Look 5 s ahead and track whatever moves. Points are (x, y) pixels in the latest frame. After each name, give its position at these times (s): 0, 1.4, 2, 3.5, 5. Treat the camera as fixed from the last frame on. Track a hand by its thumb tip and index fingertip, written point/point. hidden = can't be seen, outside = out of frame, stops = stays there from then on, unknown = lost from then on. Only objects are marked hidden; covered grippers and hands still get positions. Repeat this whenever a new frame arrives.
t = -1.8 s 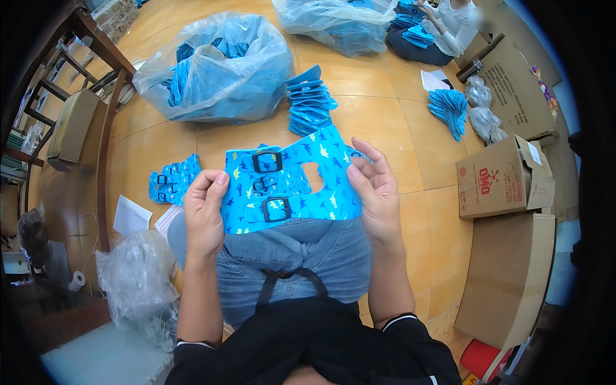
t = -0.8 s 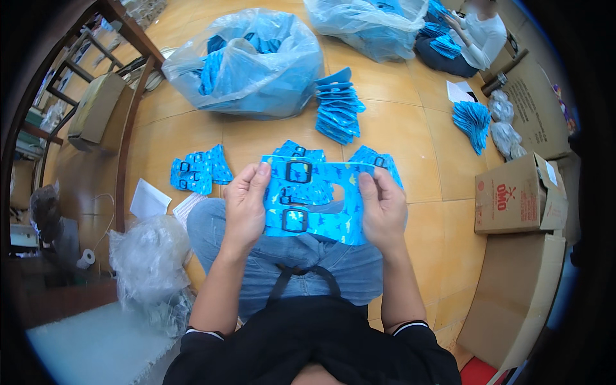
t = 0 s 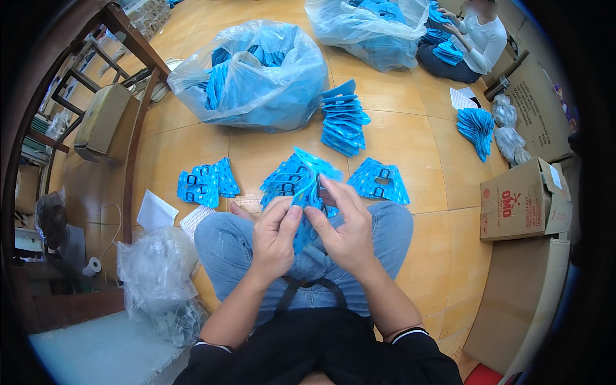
blue patterned sandal upper with buckles: (308, 193) (306, 203) (338, 200) (382, 184) hidden
blue patterned sandal upper with buckles: (307, 173) (307, 173) (307, 173) (302, 185) (326, 201)
left hand: (296, 207)/(303, 203) (300, 219)/(303, 202) (280, 218)/(297, 222) (298, 194)/(293, 179) (288, 172)/(297, 176)
right hand: (311, 210)/(322, 179) (361, 188)/(353, 171) (381, 190)/(394, 186) (400, 193)/(407, 186) (370, 185)/(367, 181)

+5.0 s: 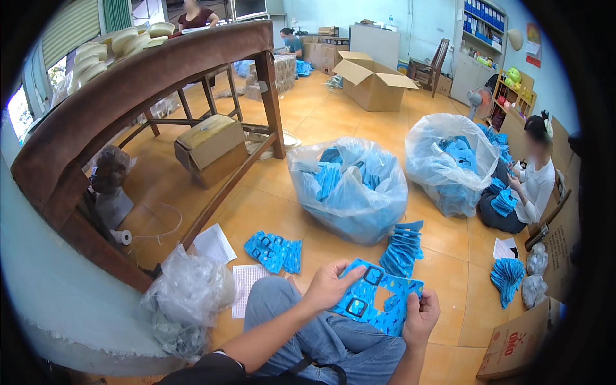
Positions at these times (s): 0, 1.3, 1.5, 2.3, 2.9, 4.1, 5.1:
blue patterned sandal upper with buckles: (377, 297) (378, 288) (376, 291) (377, 297) (375, 299) (361, 282) (362, 299)
left hand: (364, 268)/(365, 273) (357, 255)/(354, 263) (357, 259)/(354, 267) (357, 261)/(355, 269) (353, 264)/(354, 272) (344, 272)/(346, 275) (346, 282)/(346, 287)
right hand: (412, 295)/(410, 292) (410, 286)/(414, 280) (407, 284)/(409, 280) (411, 288)/(407, 285) (409, 289)/(401, 287) (352, 311)/(372, 293) (393, 295)/(396, 284)

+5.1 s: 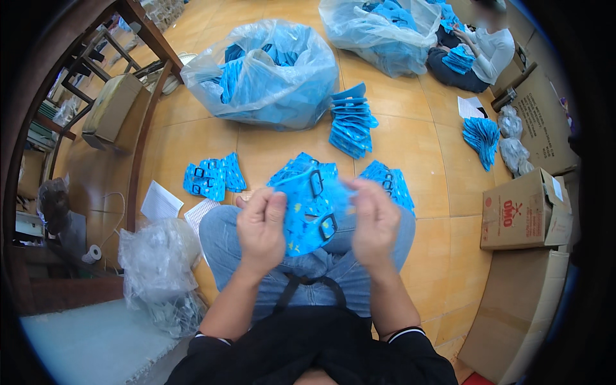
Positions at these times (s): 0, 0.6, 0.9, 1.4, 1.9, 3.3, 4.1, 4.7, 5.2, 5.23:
blue patterned sandal upper with buckles: (310, 209) (334, 202) (326, 188) (340, 198) (389, 172) (383, 180) (384, 174) (383, 174) (392, 176) (392, 176)
blue patterned sandal upper with buckles: hidden (308, 178) (308, 178) (308, 178) (308, 178) (308, 178) (308, 178) (304, 187) (313, 205) (314, 205)
small stack of blue sandal uppers: (389, 184) (389, 184) (389, 184) (389, 184) (389, 184) (387, 175) (380, 173) (382, 175) (389, 178) (389, 178)
left hand: (280, 195)/(286, 199) (281, 202)/(280, 190) (273, 203)/(282, 199) (293, 193)/(286, 180) (352, 172)/(350, 170) (373, 187)/(359, 165) (299, 201)/(303, 191) (296, 193)/(297, 189) (290, 195)/(285, 184) (285, 190)/(283, 183)
right hand: (349, 192)/(350, 176) (374, 191)/(373, 174) (381, 204)/(381, 200) (383, 192)/(389, 175) (411, 169)/(414, 156) (388, 189)/(403, 168) (397, 170)/(393, 145) (388, 186)/(401, 163) (340, 201)/(342, 189) (341, 199)/(344, 188)

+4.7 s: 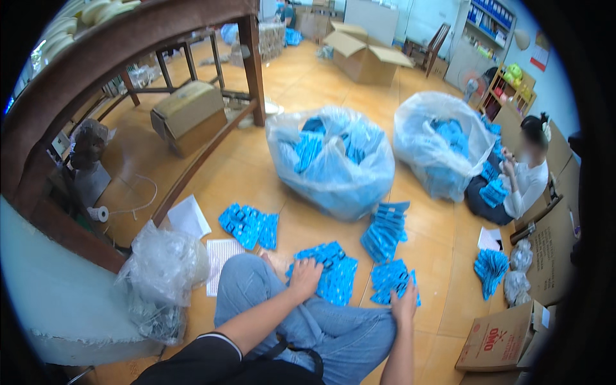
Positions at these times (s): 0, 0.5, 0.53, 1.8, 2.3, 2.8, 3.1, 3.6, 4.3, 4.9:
blue patterned sandal upper with buckles: (324, 269) (334, 289) (335, 289) (356, 288) (352, 288) (339, 295) (339, 298) (336, 307) stops
small stack of blue sandal uppers: (393, 283) (405, 286) stops
left hand: (316, 272)/(318, 269) (325, 274)/(323, 264) (322, 269)/(321, 263) (323, 250)/(327, 261) (324, 249)/(328, 258) (328, 291)/(339, 266) (333, 293)/(343, 268) (334, 300)/(346, 275) (334, 300)/(345, 277) (331, 300)/(342, 279)
right hand: (394, 293)/(413, 277) (358, 293)/(363, 284) (361, 292)/(365, 284) (397, 293)/(389, 308) (395, 291)/(382, 295) (372, 293)/(370, 285) (350, 303)/(365, 279) (350, 298)/(352, 284) (356, 301)/(357, 286) (358, 302)/(359, 287)

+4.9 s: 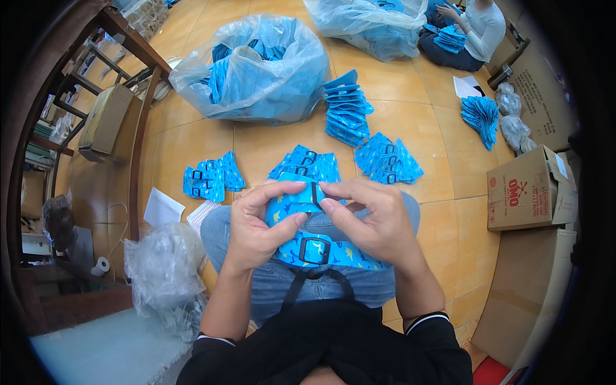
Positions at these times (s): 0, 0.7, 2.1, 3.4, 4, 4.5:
blue patterned sandal upper with buckles: (314, 226) (313, 197) (321, 173) (321, 176) (321, 179) (311, 188)
left hand: (302, 218)/(301, 187) (300, 213)/(292, 189) (315, 210)/(300, 183) (312, 211)/(294, 185) (312, 207)/(294, 179) (316, 203)/(303, 172)
right hand: (334, 207)/(326, 188) (332, 196)/(335, 182) (332, 185)/(333, 171) (339, 184)/(337, 173) (338, 190)/(342, 168) (338, 188)/(335, 165)

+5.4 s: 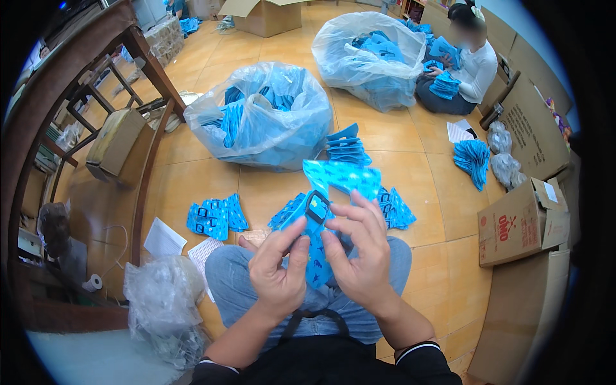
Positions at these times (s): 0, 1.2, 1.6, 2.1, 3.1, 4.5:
blue patterned sandal upper with buckles: (325, 207) (320, 193) (310, 196) (323, 250) (331, 241) (299, 241)
left hand: (307, 241)/(297, 215) (314, 245)/(307, 228) (295, 234)/(294, 217) (299, 239)/(307, 234) (306, 242)/(298, 229) (273, 227)/(271, 220)
right hand: (327, 236)/(331, 225) (319, 249)/(326, 235) (334, 258)/(345, 252) (342, 231)/(344, 213) (358, 228)/(361, 220) (331, 229)/(327, 225)

